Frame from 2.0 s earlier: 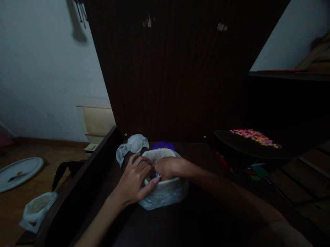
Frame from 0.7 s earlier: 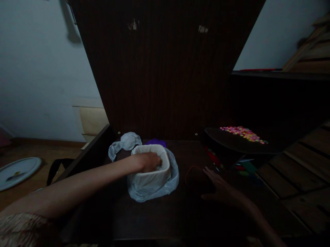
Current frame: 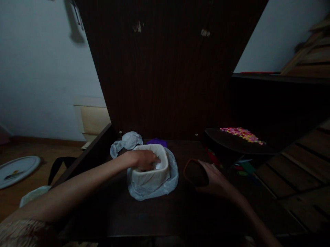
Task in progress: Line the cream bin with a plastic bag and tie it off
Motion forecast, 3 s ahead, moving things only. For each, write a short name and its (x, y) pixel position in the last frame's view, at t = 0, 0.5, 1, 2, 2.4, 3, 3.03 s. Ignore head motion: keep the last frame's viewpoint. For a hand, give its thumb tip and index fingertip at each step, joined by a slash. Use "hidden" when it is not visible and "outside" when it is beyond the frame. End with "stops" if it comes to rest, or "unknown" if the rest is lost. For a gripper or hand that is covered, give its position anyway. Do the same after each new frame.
brown bin rim ring: (196, 174) (167, 154) (147, 157) stops
left hand: (153, 168)/(158, 170) (145, 148)/(148, 138) (142, 174)/(140, 144) (141, 173)/(140, 145) (137, 187)/(132, 160) (127, 166)/(128, 164) (127, 165)/(129, 162)
right hand: (198, 189)/(195, 160) (174, 178)/(167, 137) (157, 179)/(145, 144) (159, 177)/(156, 143) (166, 183)/(165, 167) (174, 160)/(174, 157) (174, 159)/(173, 156)

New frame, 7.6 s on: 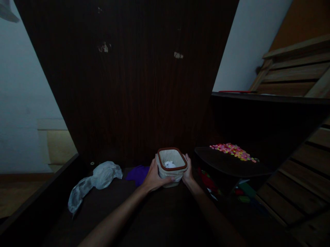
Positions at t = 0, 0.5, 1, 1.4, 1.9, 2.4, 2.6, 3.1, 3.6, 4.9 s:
left hand: (173, 180)/(161, 154) (169, 163)/(162, 149) (169, 163)/(163, 149) (159, 158)/(154, 146) (122, 182)/(124, 171) (126, 234)/(132, 211) (125, 239)/(133, 212) (125, 243)/(133, 213) stops
right hand: (187, 154)/(178, 152) (182, 157)/(177, 147) (183, 160)/(177, 148) (193, 156)/(187, 148) (196, 166)/(190, 155) (139, 236)/(139, 210) (139, 240)/(139, 208) (142, 237)/(141, 209) (144, 236)/(142, 210) (145, 236)/(142, 212)

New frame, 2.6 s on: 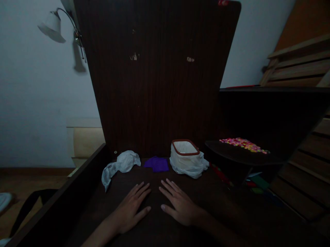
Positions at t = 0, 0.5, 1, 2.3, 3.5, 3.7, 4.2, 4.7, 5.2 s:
right hand: (161, 209)/(159, 188) (163, 208)/(160, 189) (165, 208)/(161, 190) (166, 208)/(161, 191) (166, 209)/(161, 192) (166, 209)/(160, 192) (166, 209)/(160, 192) (166, 209)/(161, 193) (177, 182)/(172, 177)

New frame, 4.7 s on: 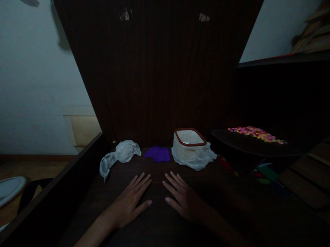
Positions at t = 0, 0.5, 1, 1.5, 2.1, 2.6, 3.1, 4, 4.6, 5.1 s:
cream bin: (189, 147) (189, 147) (188, 147) (189, 147) (155, 179) (149, 184) (150, 184) (151, 182) stops
white plastic liner bag: (192, 153) (192, 153) (186, 152) (187, 153) (155, 182) (150, 187) (151, 187) (155, 187) stops
brown bin rim ring: (190, 137) (190, 137) (188, 137) (189, 137) (154, 170) (145, 180) (142, 178) (186, 155) (200, 177) (199, 180)
right hand: (167, 200)/(162, 184) (179, 175)/(174, 170) (180, 142)/(193, 135) (181, 143)/(191, 146) (142, 192)/(160, 184) (135, 205)/(152, 198) (136, 193)/(151, 191) (191, 157)/(192, 164) (193, 182)/(195, 187) (184, 190)/(183, 175)

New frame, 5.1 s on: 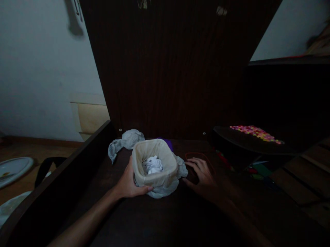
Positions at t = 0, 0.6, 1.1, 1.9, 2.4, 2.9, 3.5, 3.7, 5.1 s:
cream bin: (155, 166) (154, 164) (151, 167) (149, 172) (150, 174) (149, 174) (150, 174) (150, 174) (153, 178)
white plastic liner bag: (158, 170) (158, 165) (154, 163) (149, 164) (151, 166) (150, 167) (150, 167) (150, 167) (156, 163)
left hand: (151, 186)/(143, 153) (151, 186)/(142, 152) (150, 188)/(142, 153) (141, 187)/(128, 148) (141, 188)/(136, 149) (138, 184)/(135, 146) (139, 184)/(134, 146) (138, 185)/(135, 146) (141, 149)/(141, 142)
right hand: (184, 177)/(183, 164) (181, 156)/(175, 155) (164, 171)/(154, 166) (165, 168)/(156, 169) (165, 166)/(155, 152) (165, 166)/(154, 155) (166, 167)/(156, 156) (167, 167)/(156, 156) (180, 164)/(169, 162)

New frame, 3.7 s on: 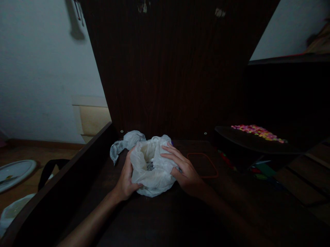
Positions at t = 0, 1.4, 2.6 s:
white plastic liner bag: (153, 167) (159, 163) (162, 155)
left hand: (141, 186)/(137, 147) (143, 150)/(143, 143) (160, 134)/(164, 125)
right hand: (170, 168)/(159, 157) (182, 164)/(171, 163) (166, 145)/(157, 130)

